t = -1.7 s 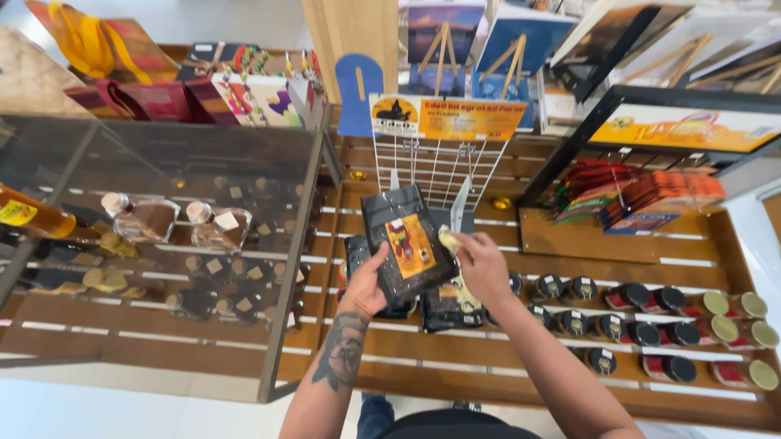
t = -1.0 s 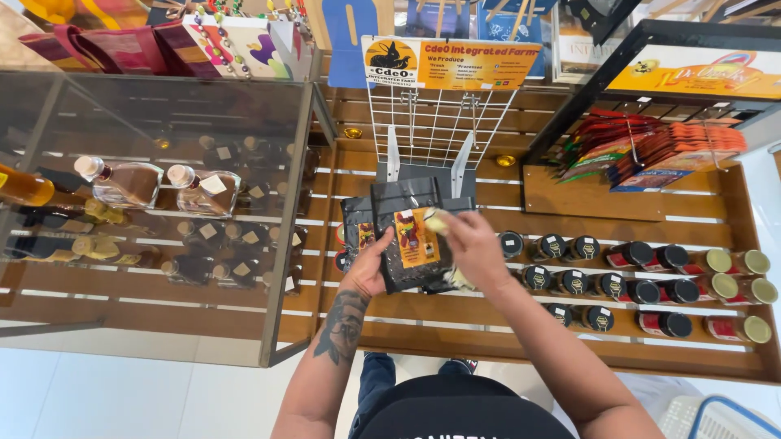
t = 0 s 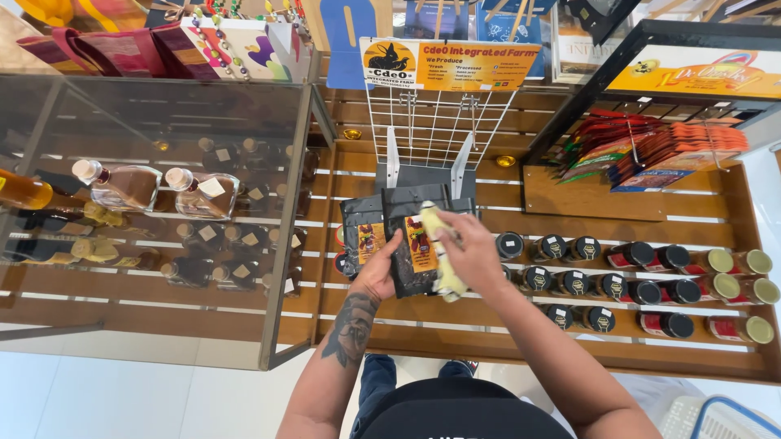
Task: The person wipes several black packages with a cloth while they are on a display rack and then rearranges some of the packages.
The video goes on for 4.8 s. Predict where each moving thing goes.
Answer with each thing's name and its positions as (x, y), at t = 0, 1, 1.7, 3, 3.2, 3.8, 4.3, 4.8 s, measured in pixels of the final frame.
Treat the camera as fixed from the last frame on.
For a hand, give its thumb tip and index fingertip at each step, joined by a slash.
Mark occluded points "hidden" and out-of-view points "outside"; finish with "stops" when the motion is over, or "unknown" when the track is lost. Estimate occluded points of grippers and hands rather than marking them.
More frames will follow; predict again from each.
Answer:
pale yellow patterned cloth: (442, 254) (458, 222) (447, 212) (459, 235) (458, 230) stops
black pouch with orange label: (419, 239) (410, 220) (409, 224) (408, 205) (409, 195) stops
left hand: (400, 229)/(415, 237) (380, 208)/(401, 218) (381, 214)/(397, 223) (388, 203)/(385, 202) (389, 193)/(385, 192) (391, 186)/(386, 184) stops
right hand: (437, 235)/(435, 217) (474, 223)/(464, 200) (461, 212)/(452, 189) (450, 206)/(451, 203) (451, 199)/(452, 196) stops

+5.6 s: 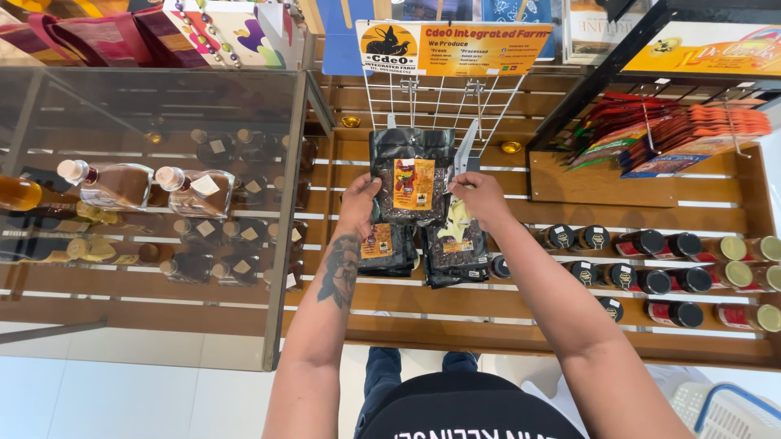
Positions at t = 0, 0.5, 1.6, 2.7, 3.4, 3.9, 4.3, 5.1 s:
pale yellow patterned cloth: (456, 218) (450, 209) (426, 166) (419, 186) (412, 279) (425, 234) (404, 243) (421, 187)
black pouch with orange label: (412, 178) (411, 132) (415, 115) stops
black pouch with orange label: (382, 241) (382, 241) (382, 241) (382, 241) (388, 236) (372, 224) (405, 209) (418, 221)
left hand: (382, 179)/(380, 175) (386, 178)/(379, 164) (408, 121)/(409, 99) (392, 156)/(386, 142) (364, 242)/(354, 239) (364, 244)/(358, 235) (381, 218)/(383, 217) (398, 215)/(404, 211)
right hand: (452, 186)/(453, 183) (450, 188)/(451, 176) (420, 140)/(418, 104) (422, 163)/(417, 145) (404, 262)/(410, 241) (442, 223)/(438, 208) (403, 249)/(396, 233) (427, 187)/(416, 174)

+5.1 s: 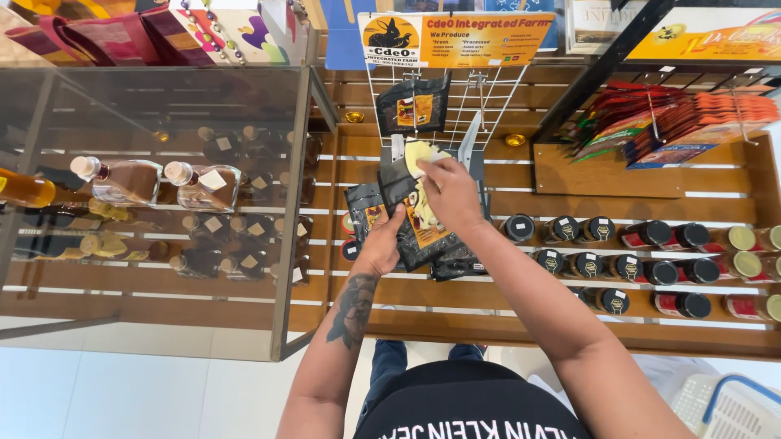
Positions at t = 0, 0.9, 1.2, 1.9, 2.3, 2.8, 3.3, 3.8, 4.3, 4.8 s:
pale yellow patterned cloth: (422, 177) (470, 243) (463, 233) (463, 226) (463, 225) (465, 219) (465, 183) (459, 166) (454, 154) (455, 167)
black pouch with orange label: (421, 213) (413, 200) (408, 196) (416, 178) (417, 176) (416, 174) (419, 148) (417, 130) (417, 114) (408, 121)
left hand: (400, 205)/(407, 201) (404, 201)/(396, 194) (392, 193)/(388, 190) (392, 171)/(394, 171) (393, 168)/(396, 168) (393, 166)/(396, 165) (387, 134)/(389, 134) (394, 115)/(392, 114) (394, 97)/(391, 96) (383, 138)/(369, 128)
right hand: (428, 176)/(417, 164) (442, 230)/(438, 207) (447, 203)/(448, 204) (448, 192)/(453, 194) (448, 190)/(452, 193) (449, 187)/(453, 187) (453, 151)/(457, 151) (452, 133)/(450, 135) (451, 119)/(450, 122) (454, 141)/(459, 134)

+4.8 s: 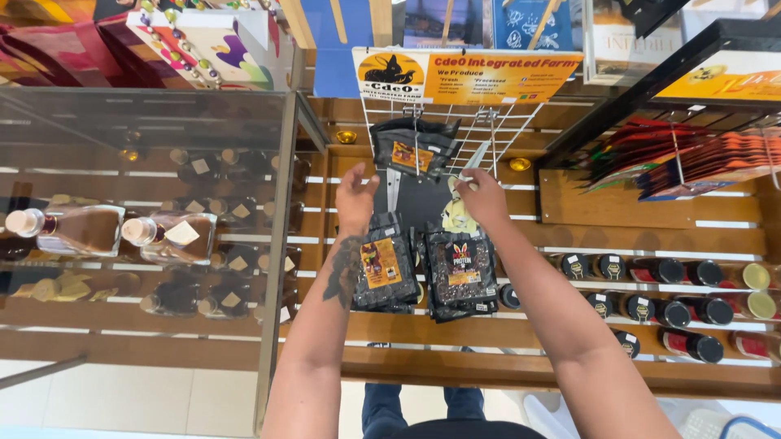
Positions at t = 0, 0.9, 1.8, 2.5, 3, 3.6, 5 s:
pale yellow patterned cloth: (458, 211) (420, 297) (414, 286) (400, 287) (475, 310) (435, 308) (429, 316)
black pouch with orange label: (383, 262) (379, 269) (414, 262) (403, 249) (402, 260) (398, 246) (402, 275)
left hand: (378, 178)/(363, 165) (362, 274)/(355, 274) (400, 268)/(404, 265) (370, 251)/(385, 253) (370, 245)/(375, 239) (388, 248)/(389, 241) (384, 255)/(399, 235)
right hand: (457, 184)/(462, 175) (425, 284)/(422, 274) (416, 285)/(406, 270) (400, 299)/(396, 286) (446, 286)/(452, 274) (416, 310)/(413, 281) (406, 289)/(411, 262)

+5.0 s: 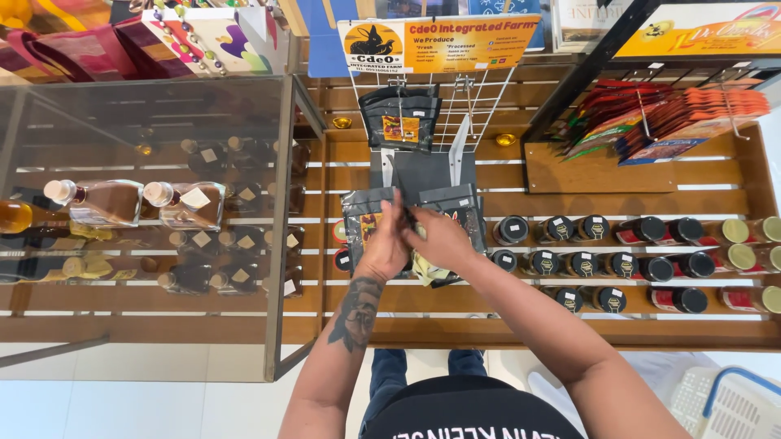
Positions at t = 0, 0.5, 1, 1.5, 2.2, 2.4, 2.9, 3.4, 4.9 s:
pale yellow patterned cloth: (427, 260) (455, 237) (452, 229) (453, 231) (453, 209) (449, 198) (444, 178) (441, 175) (414, 275)
black pouch with orange label: (400, 219) (407, 191) (405, 181) (408, 182) (406, 169) (406, 159) (404, 133) (405, 122) (399, 127)
left hand: (382, 195)/(396, 183) (376, 202)/(371, 194) (373, 189)/(367, 181) (376, 190)/(371, 182) (375, 177)/(370, 170) (379, 156)/(372, 154) (380, 124)/(376, 122) (382, 127)/(371, 117) (367, 243)/(353, 244)
right hand: (405, 234)/(409, 212) (441, 206)/(443, 199) (442, 192)/(441, 192) (444, 192)/(445, 192) (443, 169)/(445, 166) (443, 161)/(444, 158) (439, 133)/(441, 135) (438, 133)/(446, 129) (408, 253)/(410, 233)

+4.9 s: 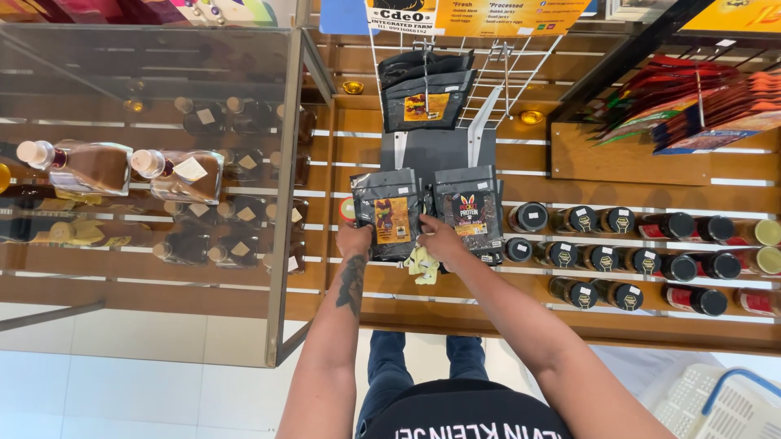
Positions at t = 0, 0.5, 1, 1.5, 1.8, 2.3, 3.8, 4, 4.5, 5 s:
pale yellow patterned cloth: (422, 263) (439, 268) (462, 247) (411, 244) (413, 233) (408, 224) (483, 230) (487, 263) (435, 275) (407, 239)
black pouch with orange label: (390, 217) (398, 221) (399, 237) (436, 222) (427, 232) (427, 234) (419, 221) (429, 223) (415, 201) (426, 200)
left hand: (373, 226)/(358, 226) (374, 227)/(365, 225) (390, 230)/(389, 227) (398, 216)/(401, 209) (402, 207)/(400, 207) (385, 210)/(402, 206) (377, 198)/(386, 199) (394, 197)/(395, 198) (408, 206)/(410, 196) (378, 199)/(411, 200)
right hand: (418, 241)/(421, 219) (433, 244)/(436, 216) (455, 229)/(446, 202) (411, 264)/(398, 242) (419, 242)/(405, 221) (416, 231)/(404, 207) (488, 205)/(481, 196) (467, 234)/(468, 225) (418, 268)/(419, 243) (407, 249)/(401, 220)

